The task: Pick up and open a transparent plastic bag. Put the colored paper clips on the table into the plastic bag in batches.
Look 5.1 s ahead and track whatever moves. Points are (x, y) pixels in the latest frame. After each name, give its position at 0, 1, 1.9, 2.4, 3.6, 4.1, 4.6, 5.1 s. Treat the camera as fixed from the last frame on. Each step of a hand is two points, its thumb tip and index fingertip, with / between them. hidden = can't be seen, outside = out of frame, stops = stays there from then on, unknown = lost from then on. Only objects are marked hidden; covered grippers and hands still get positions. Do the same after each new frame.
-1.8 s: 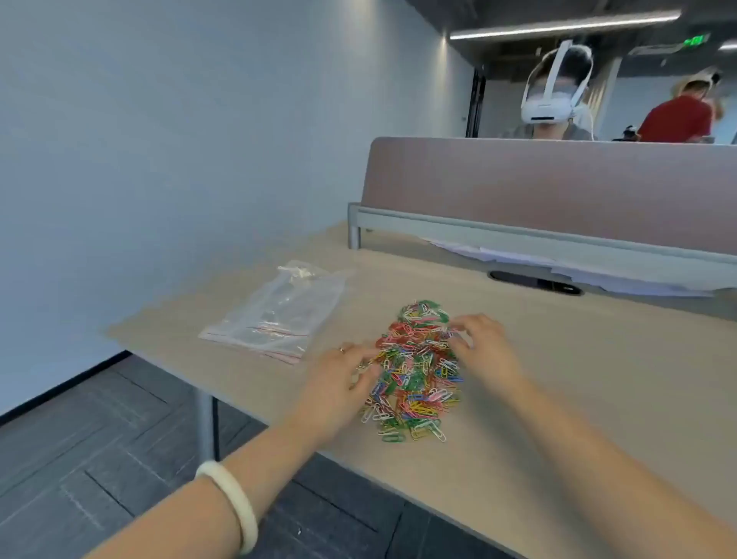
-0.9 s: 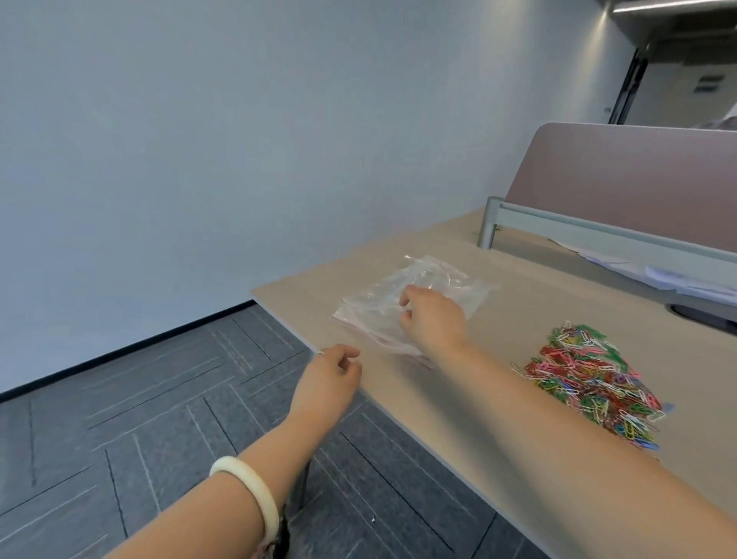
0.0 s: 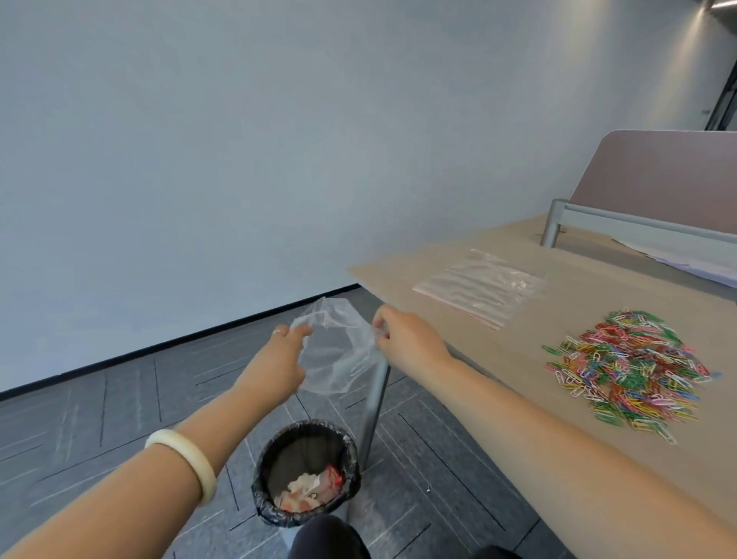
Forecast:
transparent zip plastic bag: (336, 345) (406, 407) (479, 483) (527, 491) (505, 491) (509, 483) (515, 476) (522, 477)
pile of colored paper clips: (629, 369) (629, 369) (634, 369) (640, 369) (642, 365) stops
left hand: (295, 364)/(312, 324) (372, 404)/(379, 358) (467, 445)/(448, 411) (502, 442)/(471, 403) (503, 415)/(468, 377) (501, 409)/(464, 375) (508, 414)/(474, 375) (516, 418)/(481, 379)
right hand: (378, 331)/(378, 330) (448, 400)/(433, 365) (566, 379)/(548, 335) (571, 403)/(547, 368) (553, 398)/(529, 365) (534, 393)/(513, 376) (632, 429)/(575, 364) (572, 401)/(567, 384)

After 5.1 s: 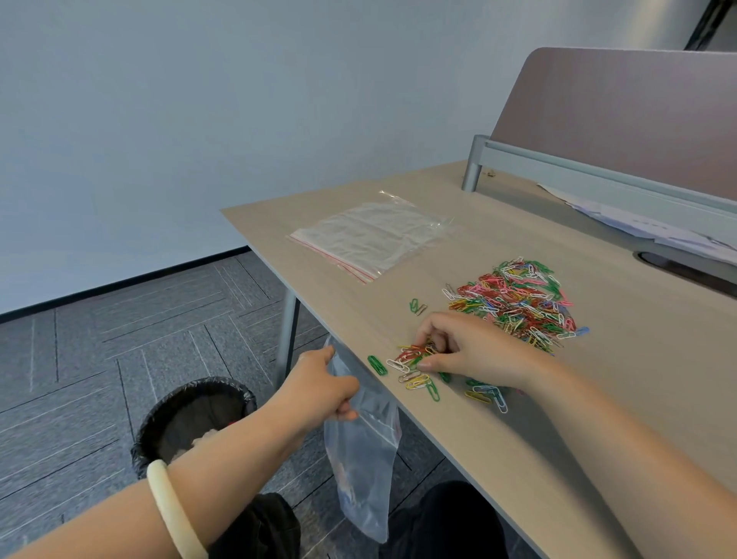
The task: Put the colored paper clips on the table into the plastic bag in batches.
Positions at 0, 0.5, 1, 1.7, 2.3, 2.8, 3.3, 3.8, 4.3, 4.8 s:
transparent zip plastic bag: (363, 444) (364, 452) (363, 455) (362, 454) (359, 456) (355, 453) (360, 454) (350, 458) (274, 436) (257, 428)
left hand: (351, 384)/(333, 338) (355, 386)/(334, 341) (354, 378)/(353, 345) (352, 379)/(346, 336) (350, 378)/(325, 333) (344, 379)/(322, 335) (348, 384)/(325, 337) (339, 391)/(317, 341) (246, 367)/(248, 306) (185, 385)/(208, 329)
right hand: (414, 363)/(414, 344) (426, 394)/(404, 328) (375, 364)/(351, 336) (376, 358)/(361, 332) (380, 359)/(368, 345) (394, 346)/(377, 324) (376, 375)/(357, 349) (403, 354)/(381, 332) (287, 372)/(283, 329) (302, 332)/(292, 315)

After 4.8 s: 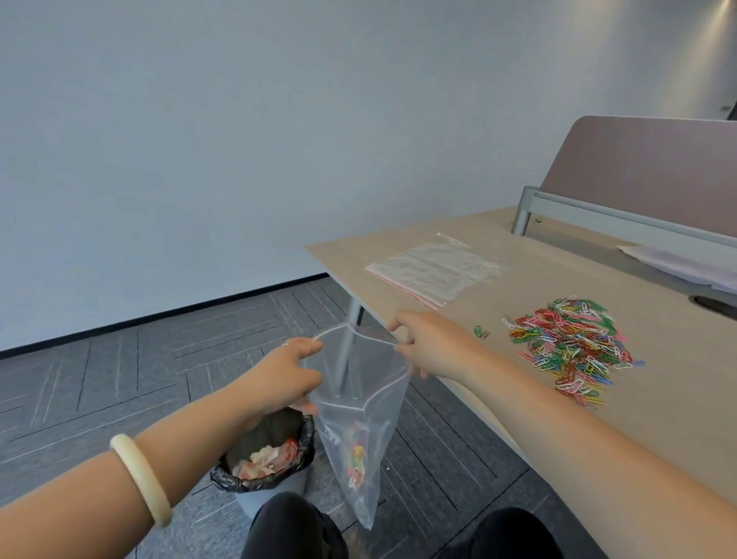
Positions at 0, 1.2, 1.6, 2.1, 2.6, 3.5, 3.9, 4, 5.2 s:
transparent zip plastic bag: (358, 417) (437, 466) (431, 469) (432, 461) (427, 453) stops
pile of colored paper clips: (572, 343) (562, 345) (558, 345) (561, 341) (559, 339) (570, 337) stops
left hand: (310, 376)/(320, 336) (427, 409)/(404, 375) (425, 403)/(402, 371) (423, 393)/(401, 360) (417, 385)/(400, 353) (418, 381)/(405, 349) (424, 379)/(407, 346) (422, 379)/(407, 346) (416, 382)/(415, 359)
right hand: (395, 342)/(385, 329) (486, 380)/(475, 337) (500, 396)/(491, 348) (474, 377)/(452, 347) (464, 378)/(453, 340) (488, 384)/(480, 363) (461, 370)/(447, 340) (481, 367)/(466, 339) (453, 360)/(429, 341)

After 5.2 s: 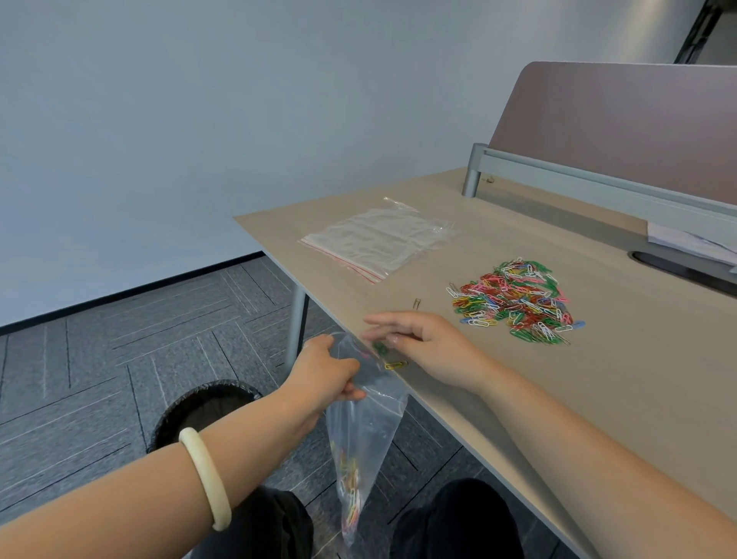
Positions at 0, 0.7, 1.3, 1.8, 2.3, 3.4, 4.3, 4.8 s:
transparent zip plastic bag: (363, 436) (369, 440) (370, 443) (369, 442) (377, 442) (371, 435) (369, 438) (367, 440)
pile of colored paper clips: (510, 301) (517, 303) (517, 303) (506, 295) (480, 307) (456, 324) (425, 333) (443, 326)
right hand: (388, 339)/(361, 319) (390, 354)/(366, 339) (406, 370)/(387, 352) (482, 309)/(508, 272) (455, 322)/(446, 296) (392, 355)/(368, 314) (412, 345)/(395, 313) (402, 347)/(388, 332)

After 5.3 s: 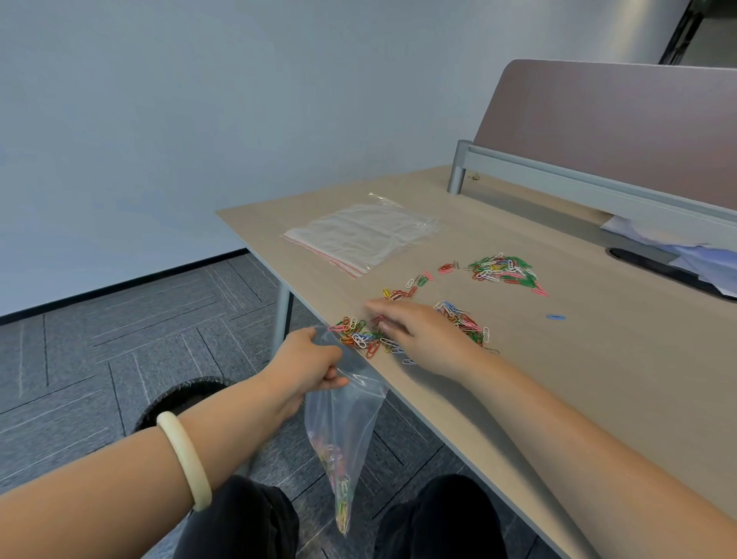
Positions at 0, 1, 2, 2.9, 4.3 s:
pile of colored paper clips: (415, 317) (421, 314) (401, 329) (387, 327) (385, 327)
right hand: (381, 322)/(364, 302) (369, 341)/(357, 328) (400, 341)/(389, 324) (375, 346)/(365, 329) (361, 344)/(348, 325)

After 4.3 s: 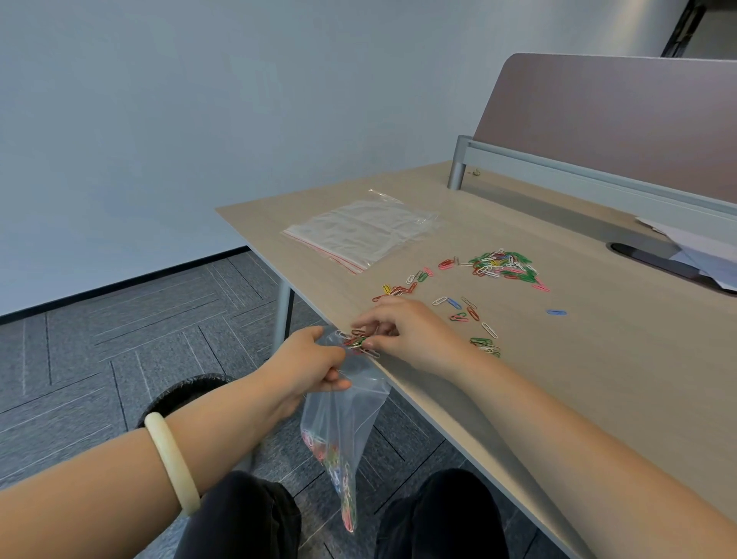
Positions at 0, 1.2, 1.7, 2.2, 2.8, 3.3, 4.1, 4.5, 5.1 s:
transparent zip plastic bag: (343, 426) (339, 420) (340, 423) (338, 422) (340, 422) (342, 427) (354, 439) (356, 446) (354, 440)
pile of colored paper clips: (386, 323) (400, 312) (381, 327) (374, 335) (363, 344) (487, 284) (476, 333) (469, 349) (397, 345)
left hand: (341, 357)/(334, 323) (334, 355)/(320, 318) (334, 358)/(320, 322) (334, 359)/(320, 323) (337, 356)/(322, 321) (339, 361)/(324, 324) (351, 369)/(333, 331) stops
right hand: (362, 340)/(349, 321) (385, 295)/(382, 285) (374, 296)/(358, 285) (381, 320)/(369, 299) (359, 347)/(345, 328) (357, 346)/(351, 339) (440, 292)/(427, 289) (470, 354)/(458, 313) (393, 348)/(384, 313)

